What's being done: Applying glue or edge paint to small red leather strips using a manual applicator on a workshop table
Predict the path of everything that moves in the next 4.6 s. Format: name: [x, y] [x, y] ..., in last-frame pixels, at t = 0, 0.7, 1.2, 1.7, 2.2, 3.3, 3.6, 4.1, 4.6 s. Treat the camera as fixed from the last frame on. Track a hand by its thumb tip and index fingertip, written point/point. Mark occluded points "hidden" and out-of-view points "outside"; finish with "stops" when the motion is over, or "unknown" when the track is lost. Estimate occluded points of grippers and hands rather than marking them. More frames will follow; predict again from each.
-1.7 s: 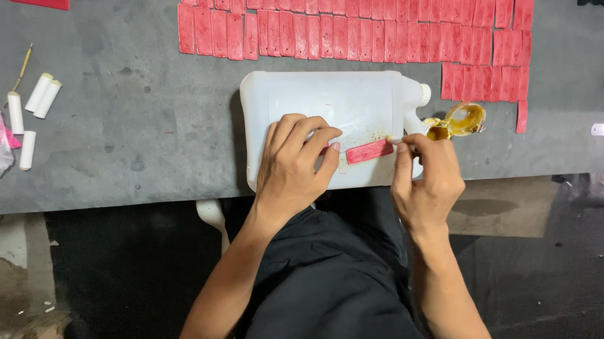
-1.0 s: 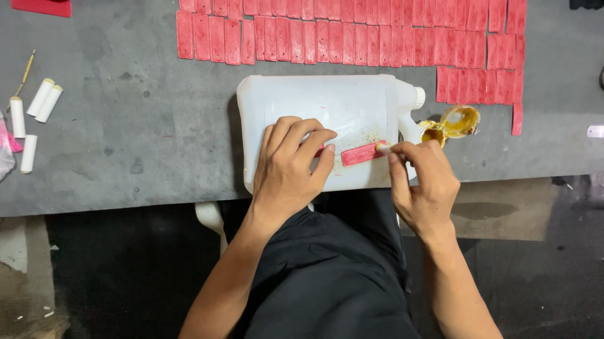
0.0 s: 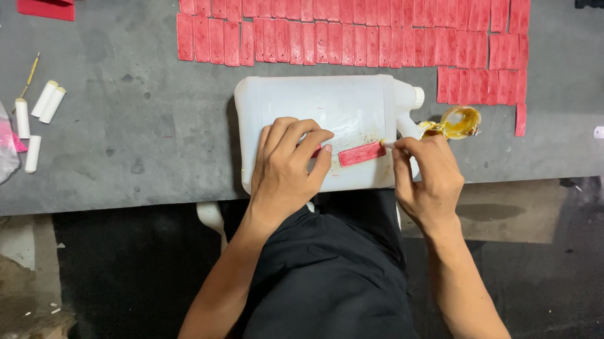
white glue applicator stick: [389, 145] [368, 163] [393, 157] [358, 198] [433, 193] [462, 184] [467, 184] stops
red leather strip: [361, 153] [361, 153] [361, 153] [361, 153] [361, 153] [376, 151] [383, 151] [391, 150] [430, 148]
left hand: [326, 143]/[329, 137] [328, 142]/[331, 136] [328, 140]/[332, 134] [328, 157]/[330, 143] [352, 173]/[349, 159] [368, 164]/[375, 152] [375, 158]/[380, 144] [386, 151]/[393, 141] [432, 145]/[443, 138]
right hand: [396, 146]/[393, 146] [376, 168]/[372, 168] [397, 163]/[395, 162] [366, 203]/[364, 201] [438, 193]/[438, 191] [460, 191]/[466, 184] [471, 189]/[474, 183] [475, 190]/[474, 184] [480, 191]/[480, 185]

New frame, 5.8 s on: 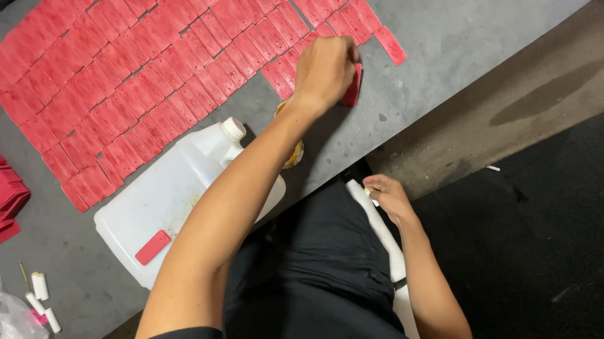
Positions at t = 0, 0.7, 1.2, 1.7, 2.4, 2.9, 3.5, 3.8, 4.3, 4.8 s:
white glue applicator stick: [372, 196] [379, 204] [412, 133] [413, 72] [399, 70] [403, 73] [399, 137] [384, 155] [280, 187] [238, 224]
red leather strip: [353, 86] [370, 72] [382, 62] [387, 64] [383, 63] [386, 65] [378, 60] stops
left hand: [336, 66]/[353, 64] [350, 53]/[362, 60] [352, 58]/[354, 59] [353, 53]/[359, 51] [348, 51]/[361, 44] [372, 64]/[370, 52] [359, 57]/[355, 52] [204, 159]/[209, 159] [169, 248]/[150, 236] [158, 263]/[144, 254]
right hand: [370, 195]/[364, 183] [376, 202]/[377, 191] [413, 135]/[436, 117] [416, 74]/[441, 58] [399, 71]/[416, 54] [404, 73]/[425, 55] [400, 135]/[422, 129] [378, 165]/[387, 156] [276, 208]/[282, 185] [245, 226]/[246, 220]

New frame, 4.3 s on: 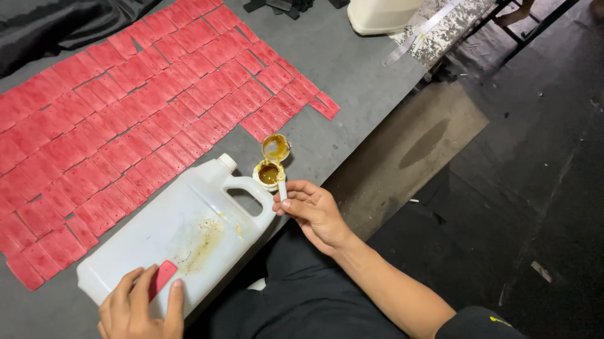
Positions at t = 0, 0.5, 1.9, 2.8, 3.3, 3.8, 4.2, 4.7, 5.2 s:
white glue applicator stick: [282, 188] [256, 219] [278, 170] [301, 164] [293, 174] [228, 229] [191, 244] [168, 278] [168, 263]
red leather strip: [160, 280] [169, 283] [192, 253] [190, 253] stops
left hand: [174, 279]/[153, 268] [172, 285]/[160, 275] [166, 266]/[162, 260] [159, 271]/[158, 264] [154, 274]/[153, 265] [147, 276]/[145, 267] [141, 279]/[140, 267] [133, 281]/[129, 267] [122, 293]/[100, 269]
right hand: [284, 205]/[282, 189] [264, 217]/[263, 215] [278, 163]/[284, 163] [306, 160]/[305, 156] [297, 171]/[294, 167] [236, 225]/[233, 218] [198, 251]/[193, 250] [178, 277]/[177, 274] [176, 265]/[173, 266]

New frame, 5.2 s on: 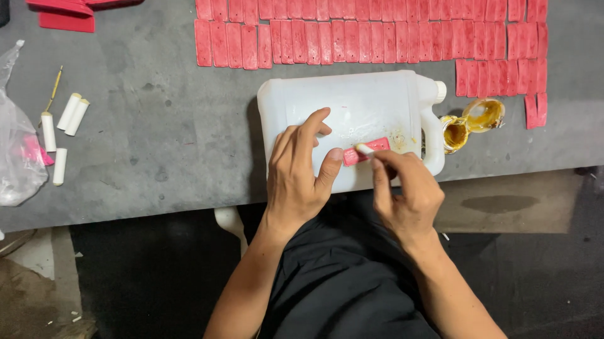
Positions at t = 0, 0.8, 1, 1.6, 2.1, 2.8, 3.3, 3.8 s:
white glue applicator stick: [366, 151] [369, 150] [355, 159] [366, 161] [357, 162] [357, 161] [368, 163] [379, 155]
right hand: [372, 159]/[368, 158] [378, 154]/[372, 153] [369, 159]/[365, 158] [377, 164]/[373, 164] [369, 167]/[365, 167] [368, 166]/[365, 165] [374, 169]/[371, 168] [384, 164]/[381, 163]

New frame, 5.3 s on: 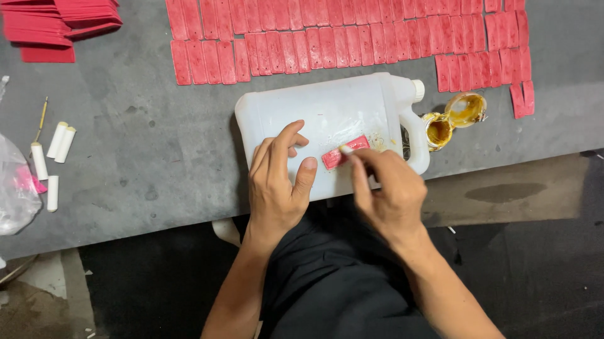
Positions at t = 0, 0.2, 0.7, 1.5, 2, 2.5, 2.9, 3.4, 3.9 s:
white glue applicator stick: [347, 152] [371, 140] [342, 152] [373, 144] [377, 151] [361, 159] [354, 164] [351, 166] [375, 151]
right hand: [353, 155]/[352, 153] [379, 143]/[375, 145] [354, 155]/[350, 154] [382, 146]/[380, 149] [386, 149]/[383, 151] [370, 164]/[365, 165] [363, 170]/[355, 171] [361, 170]/[357, 169] [379, 160]/[376, 159]

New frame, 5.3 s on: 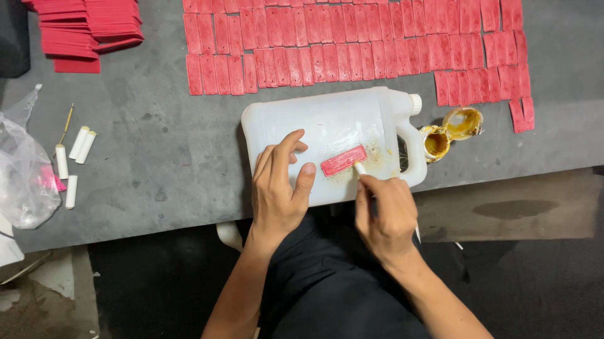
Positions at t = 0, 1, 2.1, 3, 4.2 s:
white glue applicator stick: [361, 169] [420, 196] [509, 197] [513, 175] [415, 191]
red leather strip: [343, 160] [348, 165] [507, 123] stops
left hand: [308, 163]/[301, 134] [337, 183]/[336, 174] [510, 109]/[514, 107] [575, 75]/[566, 76] [260, 186]/[230, 160]
right hand: [363, 179]/[359, 178] [430, 198]/[429, 194] [518, 198]/[524, 188] [518, 173]/[527, 166] [425, 186]/[422, 171]

